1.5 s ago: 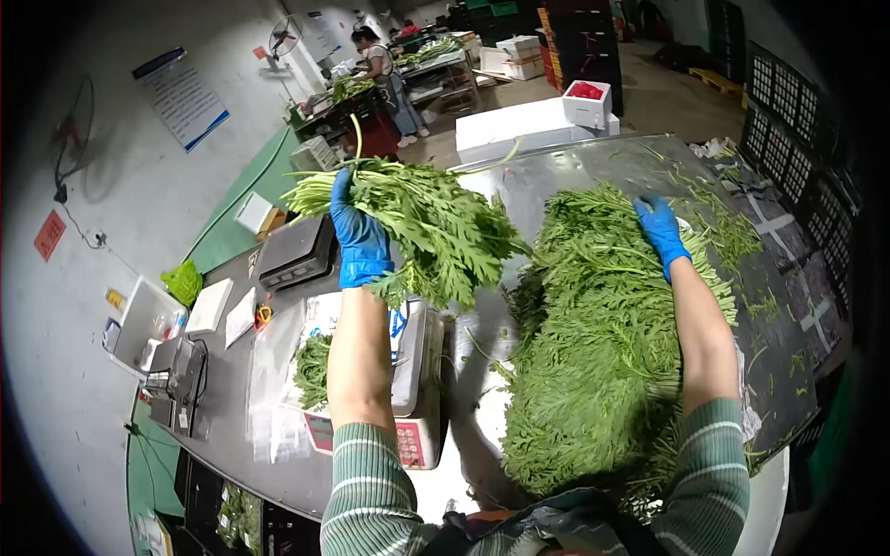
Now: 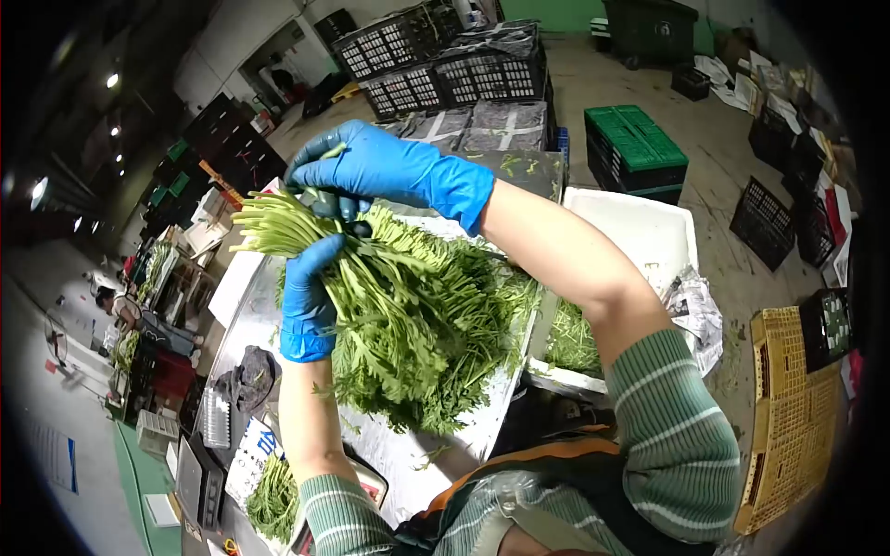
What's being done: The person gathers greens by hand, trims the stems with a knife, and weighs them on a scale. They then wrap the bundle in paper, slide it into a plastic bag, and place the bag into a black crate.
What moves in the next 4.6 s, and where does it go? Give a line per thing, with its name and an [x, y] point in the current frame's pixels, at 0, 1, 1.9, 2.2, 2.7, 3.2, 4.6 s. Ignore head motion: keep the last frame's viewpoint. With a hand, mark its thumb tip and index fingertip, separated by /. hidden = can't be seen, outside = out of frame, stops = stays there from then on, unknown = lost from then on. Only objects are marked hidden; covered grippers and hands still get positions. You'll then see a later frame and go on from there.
bunch of leafy greens: [373, 295] [407, 285] [533, 253] [544, 243] [488, 291] [501, 280] [565, 322]
knife with wooden handle: hidden [522, 261] [522, 261] [522, 261] [522, 261] [550, 253] [600, 312]
left hand: [320, 242]/[330, 217] [398, 215]/[403, 184] [545, 213]/[518, 178] [503, 226]/[502, 210] [490, 281]/[497, 274] [488, 261]/[502, 257] [586, 305]/[573, 298]
right hand: [302, 171]/[296, 171] [451, 188]/[445, 177] [499, 215]/[493, 192] [522, 211]/[518, 197] [509, 248]/[502, 236] [555, 231]/[549, 225] [600, 322]/[598, 324]

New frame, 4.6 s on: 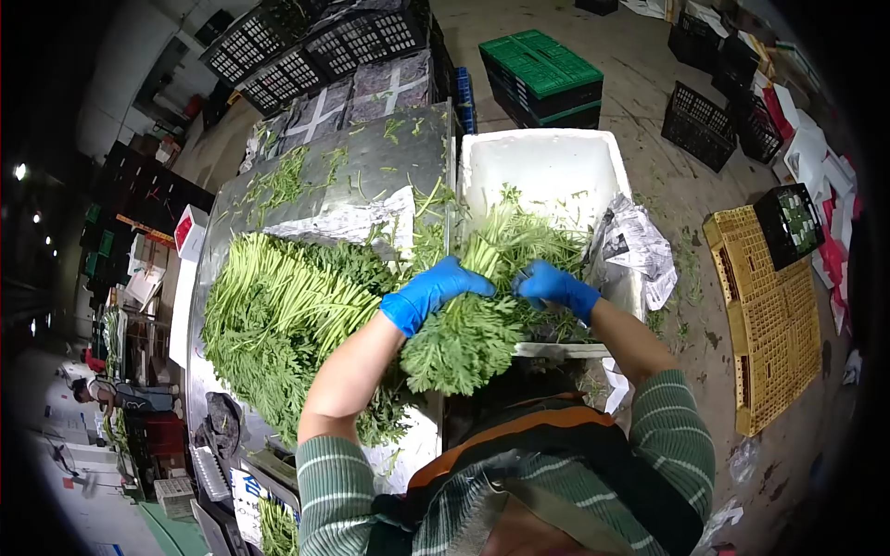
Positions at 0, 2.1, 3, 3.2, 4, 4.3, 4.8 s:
bunch of leafy greens: [470, 313] [462, 324] [402, 351] [375, 405] outside [273, 535] [271, 540]
knife with wooden handle: [516, 282] [398, 280] [398, 280] [398, 280] hidden hidden hidden
left hand: [488, 291]/[477, 279] [473, 355]/[484, 346] [411, 351]/[400, 322] [366, 407]/[363, 376] outside [280, 533]/[245, 512] outside
right hand: [519, 293]/[518, 294] [564, 226]/[563, 222] [372, 295]/[359, 275] [352, 252]/[354, 256] [505, 359]/[495, 335] [402, 410]/[392, 394] [283, 548]/[275, 550]

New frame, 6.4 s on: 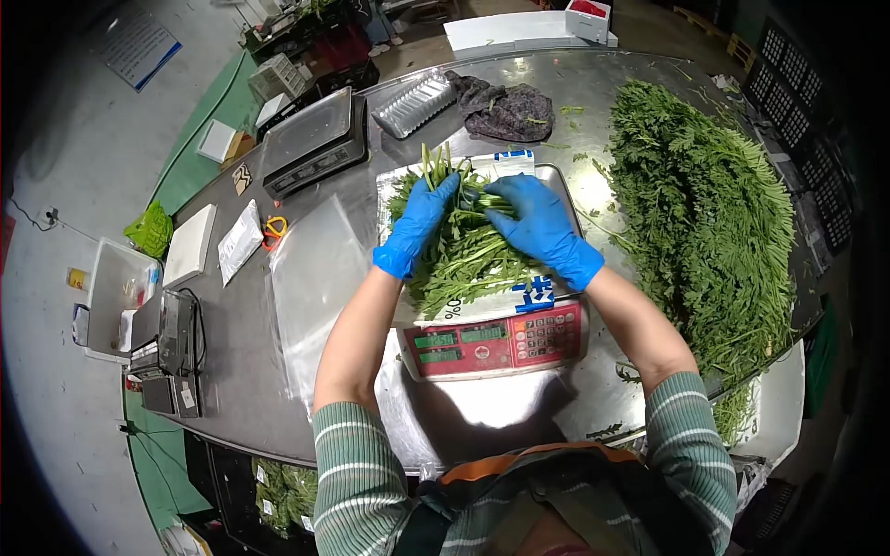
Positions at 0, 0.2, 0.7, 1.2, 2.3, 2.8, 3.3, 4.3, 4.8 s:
white wrapping sheet with blue print: [470, 236] [470, 236] [470, 236] [470, 236] [470, 236] [478, 271] [482, 262] [260, 398] [282, 420]
clear plastic bag: hidden hidden hidden hidden hidden hidden hidden [312, 301] [302, 323]
small handful of greens: [435, 188] [449, 195] [342, 226] [478, 414] stops
left hand: [457, 174]/[465, 175] [475, 188]/[473, 176] [367, 205]/[369, 182] [480, 322]/[481, 269] [494, 277]/[487, 207] [515, 289]/[501, 224] [501, 253]/[482, 237] [259, 436]/[234, 413] [278, 454]/[261, 428]
right hand: [495, 210]/[497, 187] [490, 220]/[494, 208] [505, 212]/[508, 176] [539, 276]/[534, 264] [743, 255]/[721, 213] [527, 257]/[519, 245] [515, 245]/[513, 235] [334, 306]/[334, 305] [307, 324]/[308, 319]

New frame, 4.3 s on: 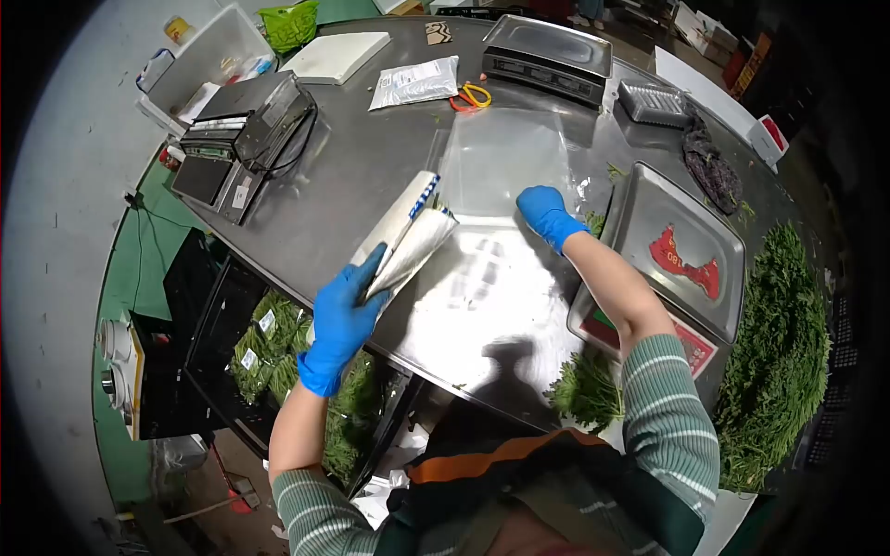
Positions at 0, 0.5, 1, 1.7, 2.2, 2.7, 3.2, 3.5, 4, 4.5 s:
bunch of leafy greens: hidden hidden hidden [454, 350] [454, 306] [435, 255] [418, 269] [456, 266] [440, 282] [440, 282]
white wrapping sheet with blue print: [403, 247] [404, 283] [397, 297] [452, 319] [464, 311] [436, 245] [532, 116] [704, 115] [656, 218] [656, 218]
clear plastic bag: [503, 188] [491, 203] [450, 232] [440, 300] [455, 299] [437, 273] [435, 281] [457, 281] [445, 296] [445, 296]
left hand: [391, 295]/[383, 247] [392, 330]/[395, 286] [428, 308]/[430, 273] [433, 337]/[417, 315] [415, 337]/[418, 309] [331, 284]/[362, 236] [353, 211]/[373, 186] [412, 322]/[442, 271] [466, 386]/[464, 318] [446, 382]/[464, 362]
right hand: [526, 208]/[525, 207] [492, 205]/[494, 202] [446, 238]/[450, 234] [469, 342]/[474, 307] [514, 303]/[509, 288] [517, 239]/[497, 183] [751, 115]/[749, 94] [755, 209]/[753, 188] [508, 367]/[502, 360] [535, 397]/[535, 390]

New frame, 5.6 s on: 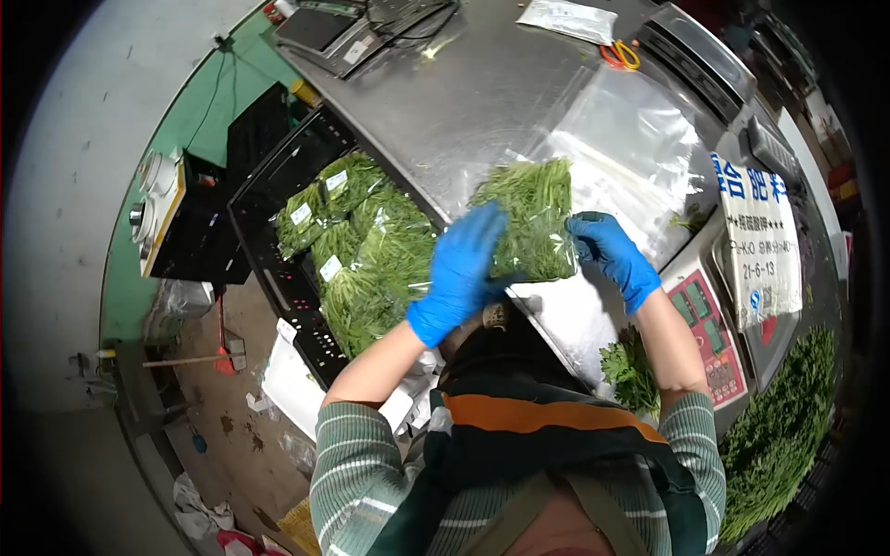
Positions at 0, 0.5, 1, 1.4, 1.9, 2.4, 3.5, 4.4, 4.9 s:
bunch of leafy greens: [526, 220] [334, 185] [397, 254] hidden hidden hidden hidden hidden hidden
white wrapping sheet with blue print: [759, 243] [759, 243] [769, 237] [763, 300] stops
clear plastic bag: [526, 225] [334, 191] [399, 253] hidden hidden hidden hidden hidden hidden
left hand: [511, 264]/[498, 214] [325, 217]/[336, 204] [380, 217]/[389, 206] [657, 193]/[670, 168] [765, 511]/[776, 513] [757, 510]/[772, 504] stops
right hand: [565, 221]/[565, 229] [656, 206]/[646, 197] [722, 271]/[756, 253] [746, 376]/[756, 367] [768, 513]/[777, 509] [793, 495]/[798, 490] unknown

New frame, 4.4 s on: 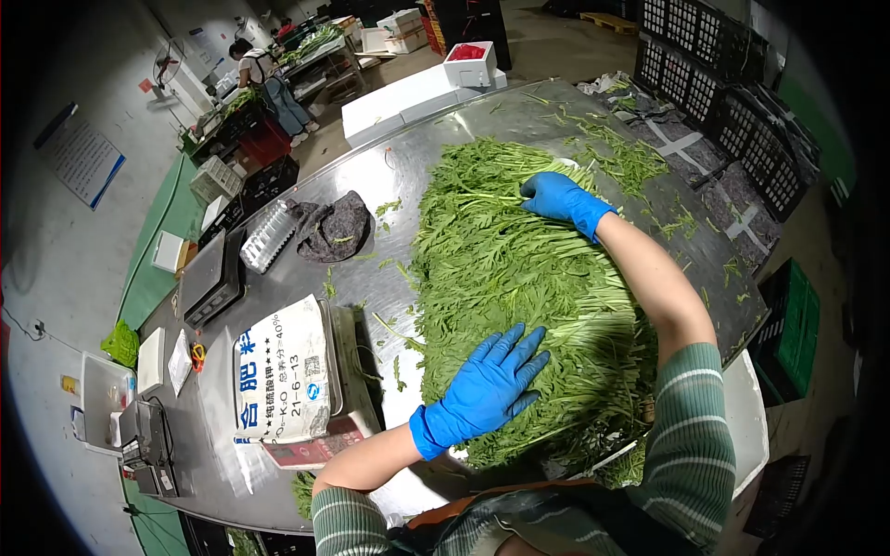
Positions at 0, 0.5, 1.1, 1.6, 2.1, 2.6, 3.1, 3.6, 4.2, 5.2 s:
bunch of leafy greens: hidden hidden [531, 222] [553, 230] [555, 215] [537, 200] [537, 204] [547, 213] [526, 205] [297, 292]
left hand: [536, 395]/[547, 351] [537, 395]/[547, 352] [556, 409]/[575, 378] [578, 249]/[575, 204] [577, 241]/[562, 181] [552, 200]/[545, 182] [562, 203]/[551, 185] [563, 212]/[559, 185] [558, 202]/[549, 176] [243, 265]/[257, 228]
right hand: [521, 204]/[521, 189] [553, 164]/[551, 154] [593, 260]/[578, 212] [602, 251]/[589, 211] [604, 221]/[588, 185] [613, 182]/[609, 161] [564, 212]/[559, 217] [568, 182]/[555, 160] [567, 177]/[564, 166] [537, 208]/[539, 186]

